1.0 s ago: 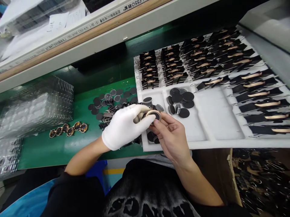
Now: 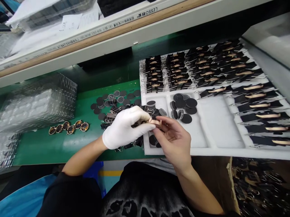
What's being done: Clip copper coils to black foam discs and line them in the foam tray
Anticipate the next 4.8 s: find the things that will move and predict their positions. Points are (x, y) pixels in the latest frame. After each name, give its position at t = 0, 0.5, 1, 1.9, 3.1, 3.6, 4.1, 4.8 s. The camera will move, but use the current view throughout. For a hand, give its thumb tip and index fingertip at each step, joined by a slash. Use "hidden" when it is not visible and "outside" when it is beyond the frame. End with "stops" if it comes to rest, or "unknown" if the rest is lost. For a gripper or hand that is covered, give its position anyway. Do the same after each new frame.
rose-gold ring case with black disc: (154, 122) (150, 130) (155, 130) (153, 137) (161, 124) (161, 120) (158, 123) (154, 130)
black binder clip: hidden hidden hidden (146, 130) (151, 131) (149, 129) (150, 131) (151, 120)
left hand: (154, 124)/(150, 123) (151, 132)/(147, 131) (113, 111)/(110, 114) (149, 142)/(125, 135) (146, 137)/(129, 139) (141, 135)/(125, 139) (143, 137)/(127, 141) (129, 95)/(126, 110)
right hand: (153, 127)/(158, 117) (152, 131)/(152, 126) (156, 128)/(155, 124) (150, 139)/(148, 140) (158, 128)/(155, 126) (160, 123)/(155, 121) (158, 125)/(152, 123) (155, 126)/(151, 119)

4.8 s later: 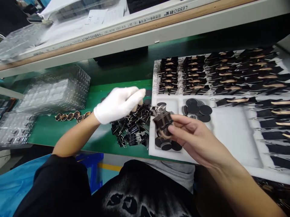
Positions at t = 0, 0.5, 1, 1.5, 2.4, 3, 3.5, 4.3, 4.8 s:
rose-gold ring case with black disc: (165, 131) (170, 118) (166, 117) (155, 112) (168, 122) (176, 114) (203, 110) (242, 104) (247, 109)
black binder clip: (162, 120) (175, 109) (174, 110) (167, 106) (179, 130) (186, 124) (220, 118) (258, 105) (258, 109)
black binder clip: hidden hidden hidden (153, 101) (166, 112) (164, 109) (186, 112) (231, 105) (227, 104)
left hand: (144, 92)/(137, 107) (140, 111)/(126, 106) (138, 111)/(125, 110) (148, 109)/(152, 104) (156, 63)/(166, 105) (151, 71)/(161, 102) (190, 90)/(181, 108) (244, 111)/(221, 105) (242, 112)/(227, 106)
right hand: (167, 127)/(162, 119) (172, 114)/(171, 112) (168, 116)/(169, 109) (156, 111)/(158, 103) (164, 129)/(177, 123) (169, 120)/(186, 119) (202, 117)/(211, 113) (281, 167)/outside (229, 161)/(230, 154)

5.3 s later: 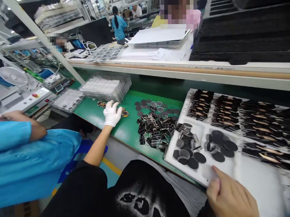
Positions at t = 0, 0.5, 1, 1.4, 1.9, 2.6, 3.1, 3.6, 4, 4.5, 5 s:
rose-gold ring case with copper coil: (100, 103) (110, 104) (125, 104) (127, 102) (127, 103) (128, 104) hidden hidden hidden hidden hidden
left hand: (121, 106)/(118, 103) (113, 104)/(111, 101) (123, 111)/(126, 104) (125, 111)/(129, 102) (145, 97)/(145, 95) (153, 108)/(157, 108) (129, 108)/(132, 108) (138, 109)/(139, 107) (142, 107)/(141, 104) (129, 113)/(129, 113) (127, 110)/(128, 112)
right hand: (219, 177)/(216, 165) (218, 176)/(214, 166) (208, 173)/(208, 178) (216, 169)/(216, 177) (207, 146)/(208, 152) (157, 114)/(159, 112) (160, 103)/(161, 107) (152, 101)/(156, 100) (151, 104)/(152, 99) (131, 112)/(133, 109) unknown

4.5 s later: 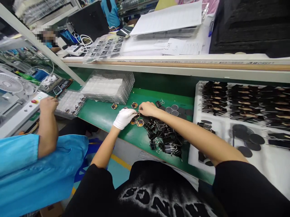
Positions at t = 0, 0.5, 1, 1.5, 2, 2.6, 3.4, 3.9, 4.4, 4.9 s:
rose-gold ring case with copper coil: (135, 105) (135, 105) (138, 102) (142, 99) (151, 103) (158, 103) (158, 102) (181, 107) (180, 125) (190, 128)
left hand: (136, 114)/(136, 114) (134, 112)/(134, 112) (135, 105)/(134, 105) (141, 97)/(141, 103) (153, 102)/(150, 104) (155, 102)/(155, 106) (157, 99)/(155, 100) (162, 119)/(151, 119) (166, 117)/(156, 118) (178, 122)/(172, 122)

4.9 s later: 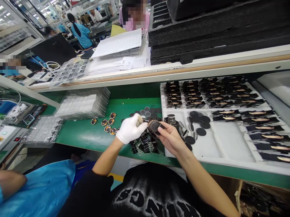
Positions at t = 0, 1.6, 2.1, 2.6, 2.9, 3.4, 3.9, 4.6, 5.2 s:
rose-gold ring case with copper coil: (154, 126) (197, 134) (238, 121) (242, 114) hidden hidden hidden hidden (232, 124)
black binder clip: (146, 122) (211, 139) (251, 125) hidden hidden hidden hidden hidden (241, 125)
black binder clip: hidden (184, 129) (225, 122) hidden hidden hidden hidden hidden (223, 124)
left hand: (144, 123)/(140, 125) (188, 130)/(186, 121) (241, 128)/(229, 126) (239, 120)/(232, 120) (239, 130)/(238, 121) (240, 130)/(236, 121) (254, 132)/(250, 121) (205, 127)/(201, 117) (196, 120)/(196, 120)
right hand: (156, 127)/(152, 124) (203, 139)/(199, 132) (226, 148)/(281, 151) (225, 157)/(236, 148) (223, 156)/(231, 146) (220, 154)/(225, 145) (221, 156)/(223, 146) (201, 129)/(206, 121) (199, 130)/(198, 124)

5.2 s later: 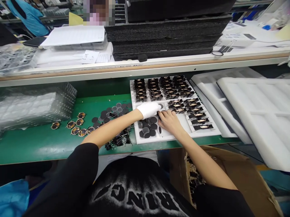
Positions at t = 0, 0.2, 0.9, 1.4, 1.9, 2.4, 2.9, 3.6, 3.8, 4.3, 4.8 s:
bunch of black foam discs: (159, 112) (157, 113) (131, 102) hidden hidden hidden hidden hidden hidden hidden hidden
handful of black foam discs: hidden (146, 122) (146, 122) (146, 122) (146, 122) (141, 116) (143, 104) (116, 111) stops
rose-gold ring case with copper coil: (56, 125) (56, 125) (56, 125) (56, 125) (56, 125) (56, 125) (56, 125) (56, 125) (56, 127) (73, 127) hidden
rose-gold ring case with copper coil: hidden hidden hidden hidden (42, 134) (42, 134) (42, 134) (42, 134) (39, 135) (63, 128) (68, 127)
left hand: (157, 111)/(157, 111) (141, 101)/(143, 102) (124, 107)/(126, 106) (120, 104)/(123, 105) (131, 114)/(128, 112) (120, 118)/(121, 114) (117, 115)/(119, 111) (65, 122)/(70, 120) (50, 131)/(54, 129) (64, 130)/(68, 126) (93, 131)/(91, 131)
right hand: (160, 119)/(159, 114) (162, 117)/(158, 113) (136, 103)/(134, 103) (133, 105)/(131, 104) (141, 128)/(135, 110) (141, 120)/(137, 118) (142, 106)/(139, 106) (117, 113)/(117, 114) (118, 114)/(117, 115) (116, 113)/(112, 116) (115, 115)/(111, 115)

